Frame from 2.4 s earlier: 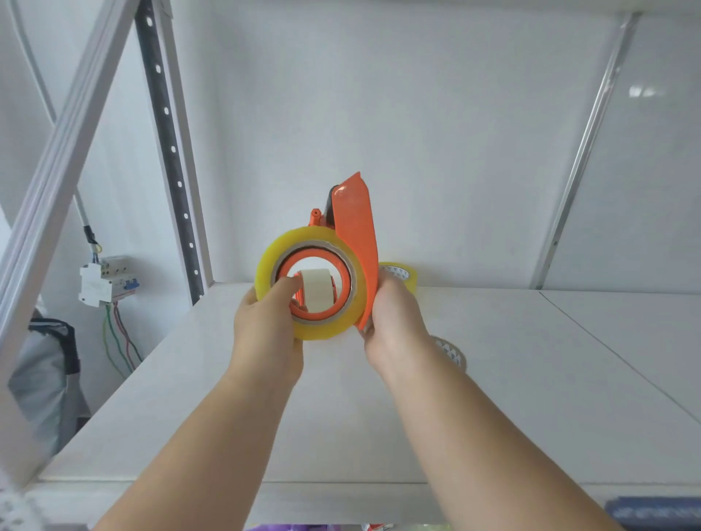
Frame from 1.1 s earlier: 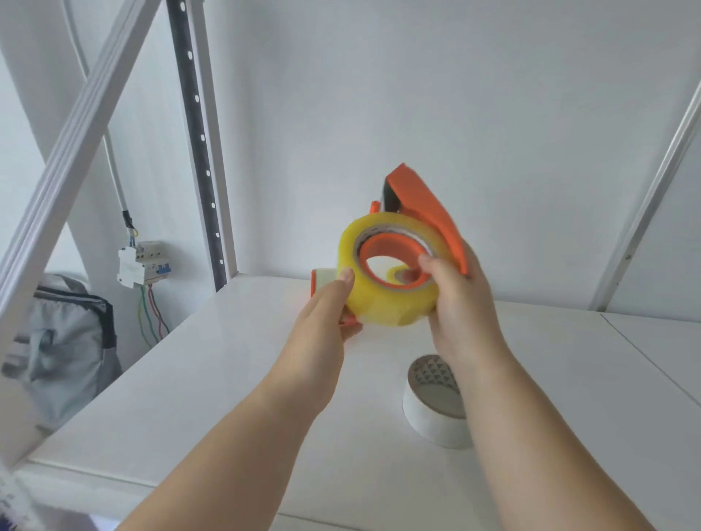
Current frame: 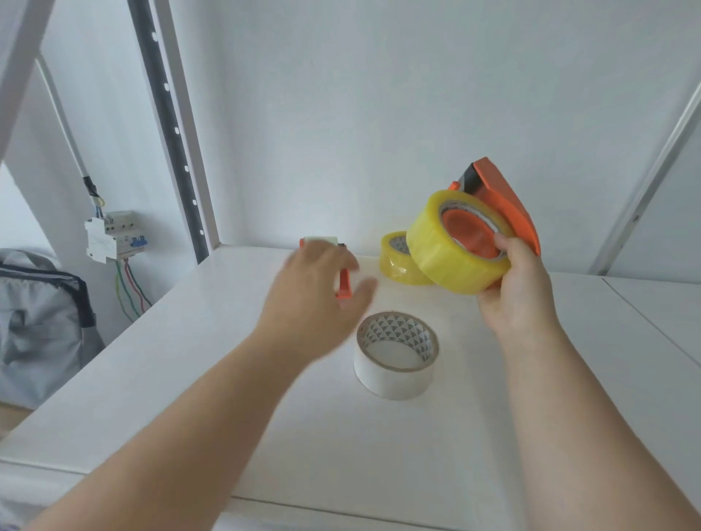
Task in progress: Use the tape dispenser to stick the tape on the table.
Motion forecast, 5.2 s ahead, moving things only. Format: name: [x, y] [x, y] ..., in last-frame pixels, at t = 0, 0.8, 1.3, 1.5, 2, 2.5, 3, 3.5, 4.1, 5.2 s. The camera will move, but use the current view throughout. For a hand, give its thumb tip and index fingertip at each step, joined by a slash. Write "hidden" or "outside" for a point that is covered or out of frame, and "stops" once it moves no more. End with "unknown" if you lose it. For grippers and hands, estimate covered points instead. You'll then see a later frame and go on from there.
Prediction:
narrow orange tape dispenser: [498, 208] [499, 213] [475, 212] [463, 213] [476, 201] [499, 194] [463, 177] [389, 162] [331, 222] [301, 240]
yellow tape roll: [460, 241] [467, 243] [447, 249] [440, 253] [448, 241] [468, 234] [434, 224] [397, 209] [342, 252] [331, 250]
wide orange tape dispenser: [343, 282] [341, 310] [358, 340] [365, 348] [357, 363] stops
cream-white tape roll: [320, 243] [312, 300] [333, 325] [340, 333] [332, 349] stops
yellow tape roll: [403, 257] [403, 257] [403, 257] [403, 257] [403, 257] [422, 259] [442, 301] [419, 304] stops
left hand: [372, 277]/[356, 269] [309, 282]/[337, 256] [336, 309]/[364, 280] [341, 324]/[371, 291] [385, 257]/[394, 233] [407, 282]/[409, 270] [412, 316]/[427, 308] [329, 257]/[333, 261] [317, 202]/[314, 196] [318, 202]/[307, 210]
right hand: [491, 236]/[487, 217] [495, 238]/[489, 219] [476, 240]/[471, 223] [467, 242]/[461, 225] [474, 234]/[458, 219] [496, 224]/[482, 208] [463, 211]/[448, 198] [401, 185]/[395, 151] [325, 231]/[318, 198] [314, 235]/[294, 171]

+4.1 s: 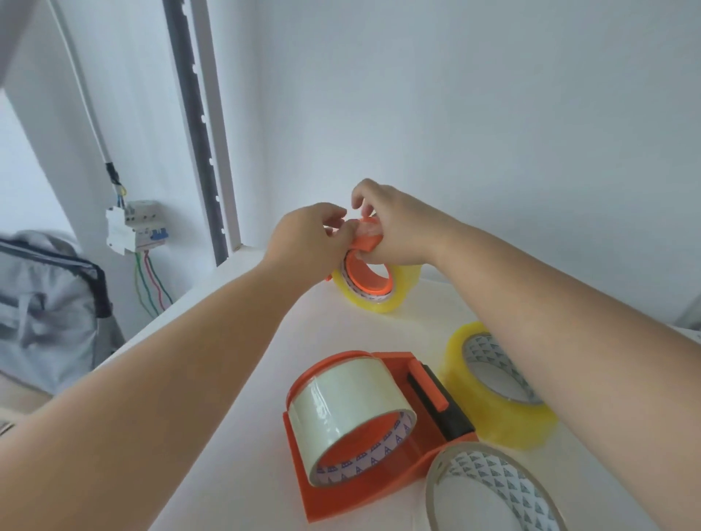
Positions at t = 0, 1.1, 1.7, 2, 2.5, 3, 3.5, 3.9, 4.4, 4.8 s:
narrow orange tape dispenser: [366, 239] [328, 255] [329, 250] [329, 248] [327, 249] [316, 258] [313, 273] [308, 277] [311, 283] [315, 284]
yellow tape roll: [375, 276] [362, 270] [366, 269] [367, 269] [366, 269] [363, 269] [361, 277] [364, 284] [357, 287] [358, 290]
left hand: [351, 215]/[348, 206] [353, 214]/[339, 221] [227, 236]/[232, 239] [222, 248]/[229, 253] [199, 262]/[208, 246] [232, 257]/[231, 254] [277, 269]/[301, 265] [275, 279]/[303, 266] stops
right hand: [357, 249]/[353, 209] [344, 251]/[328, 174] [351, 249]/[328, 233] [351, 250]/[332, 235] [359, 248]/[330, 236] [297, 238]/[338, 240] [302, 246]/[281, 261] [311, 272]/[289, 263] [308, 272]/[299, 273] [306, 276]/[295, 270]

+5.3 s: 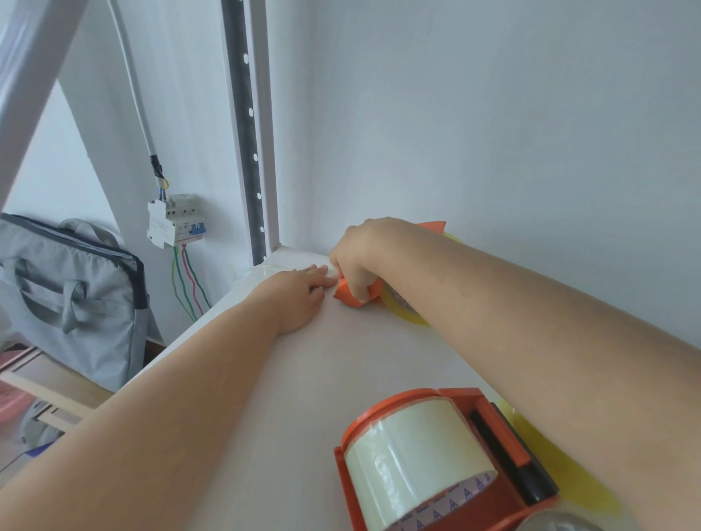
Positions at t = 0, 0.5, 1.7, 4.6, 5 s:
narrow orange tape dispenser: [369, 288] [368, 294] [504, 313] [532, 323] [535, 332]
yellow tape roll: [406, 303] [430, 269] [542, 336] [623, 346] [598, 350]
right hand: [362, 293]/[350, 276] [337, 301]/[345, 278] [480, 332]/[453, 305] [514, 327]/[486, 301] [469, 325]/[481, 312]

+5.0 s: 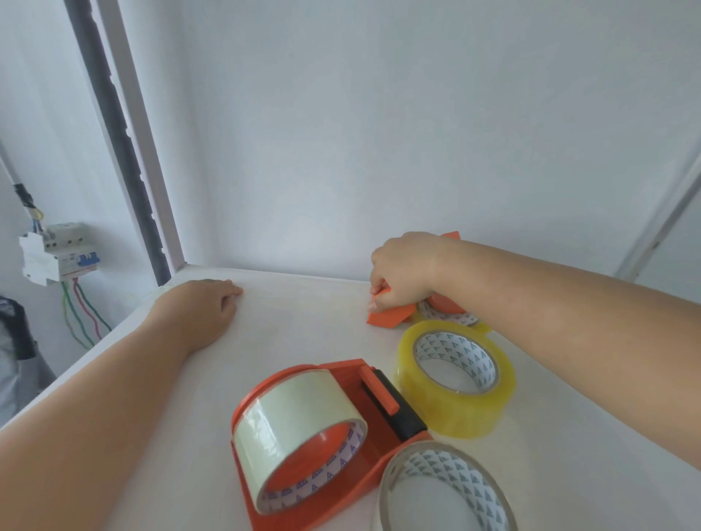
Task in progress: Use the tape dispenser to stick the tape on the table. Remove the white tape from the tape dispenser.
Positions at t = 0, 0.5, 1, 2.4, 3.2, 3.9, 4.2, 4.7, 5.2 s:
narrow orange tape dispenser: [411, 304] [402, 279] stops
wide orange tape dispenser: [334, 443] [334, 443] [334, 443] [322, 418] [286, 324] [334, 330] [332, 358] [333, 368] [336, 363]
cream-white tape roll: [299, 440] [299, 440] [299, 440] [311, 370] [219, 314] [291, 332] [304, 338] [313, 337] [292, 316]
left hand: [227, 291]/[241, 282] [245, 285]/[249, 286] [309, 320]/[330, 316] [335, 356]/[336, 282] [211, 286]/[191, 267] [265, 334]/[277, 286] [262, 336]/[294, 287] [263, 332]/[287, 276] [234, 304]/[245, 256]
right hand: [365, 309]/[379, 297] [353, 285]/[361, 275] [366, 365]/[365, 348] [337, 392]/[314, 318] [364, 347]/[353, 317] [309, 411]/[316, 320] [315, 395]/[338, 362] [332, 374]/[341, 352] [347, 382]/[333, 333]

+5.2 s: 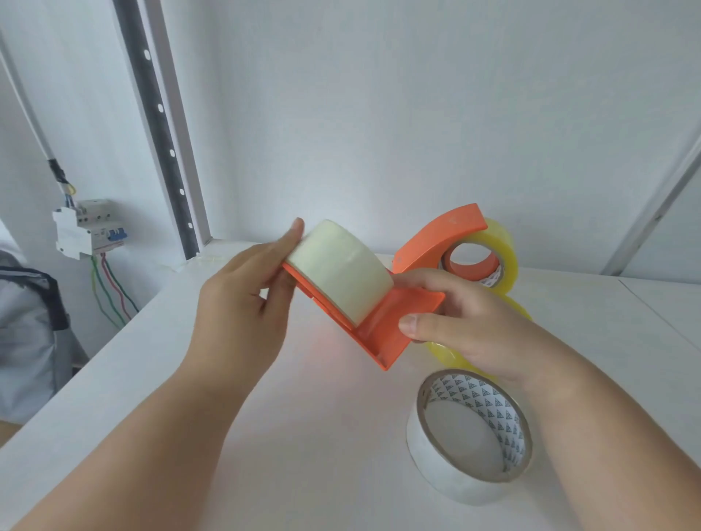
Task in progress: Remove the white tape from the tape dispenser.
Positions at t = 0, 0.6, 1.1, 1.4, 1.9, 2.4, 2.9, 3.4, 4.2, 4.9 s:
wide orange tape dispenser: [372, 317] [339, 295] [323, 290] [313, 310] [333, 324] [335, 330] [325, 350] [316, 358] [269, 340] [242, 324]
cream-white tape roll: [340, 272] [280, 222] [253, 210] [258, 227] [300, 241] [330, 238] [404, 238] [401, 329] [387, 381] [337, 405]
left hand: [288, 261]/[296, 218] [222, 225]/[255, 229] [212, 210]/[213, 214] [223, 232]/[232, 228] [257, 225]/[266, 236] [307, 254]/[296, 210] [290, 253]/[314, 234] [271, 252]/[309, 255] [227, 237]/[256, 251] [207, 220]/[237, 229]
right hand: [396, 324]/[379, 284] [399, 334]/[385, 271] [382, 332]/[375, 274] [371, 294]/[348, 256] [282, 222]/[286, 187] [309, 213]/[323, 183] [396, 233]/[410, 177] [396, 358]/[376, 270] [380, 404]/[358, 372] [342, 431]/[311, 378]

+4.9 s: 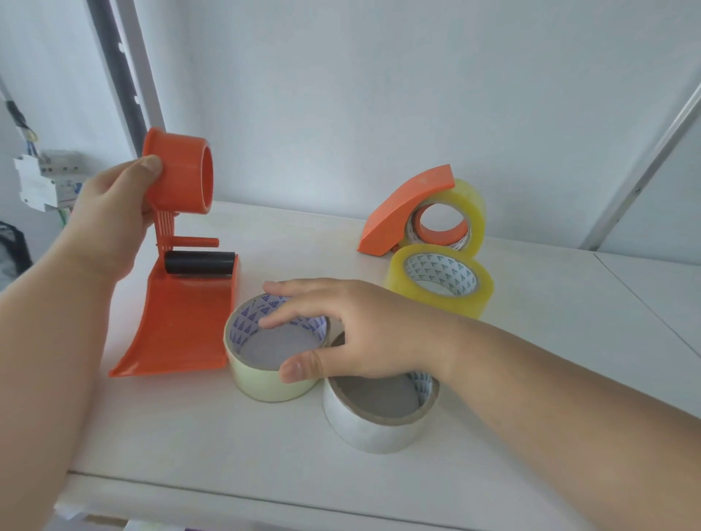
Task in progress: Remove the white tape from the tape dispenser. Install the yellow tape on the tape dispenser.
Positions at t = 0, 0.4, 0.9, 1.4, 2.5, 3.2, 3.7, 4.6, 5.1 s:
wide orange tape dispenser: [195, 272] [193, 272] [194, 271] [196, 273] [201, 286] [201, 278] [194, 272] [162, 291] [159, 286]
yellow tape roll: [439, 284] [439, 284] [437, 289] [421, 239] [192, 181] [188, 177] [168, 176] [141, 207] [109, 248]
left hand: [157, 160]/[188, 170] [151, 159]/[177, 158] [148, 158]/[164, 157] [150, 159]/[174, 160] [145, 143]/[220, 153] [159, 158]/[204, 156] [113, 117]/[178, 146] [110, 134]/[134, 165] [75, 222]/[101, 226]
right hand: [277, 369]/[254, 321] [320, 286]/[310, 254] [393, 298]/[415, 227] [404, 273]/[418, 159] [232, 215]/[168, 166] [199, 230]/[232, 123] [203, 252]/[190, 124] [141, 252]/[169, 148] [111, 255]/[120, 196]

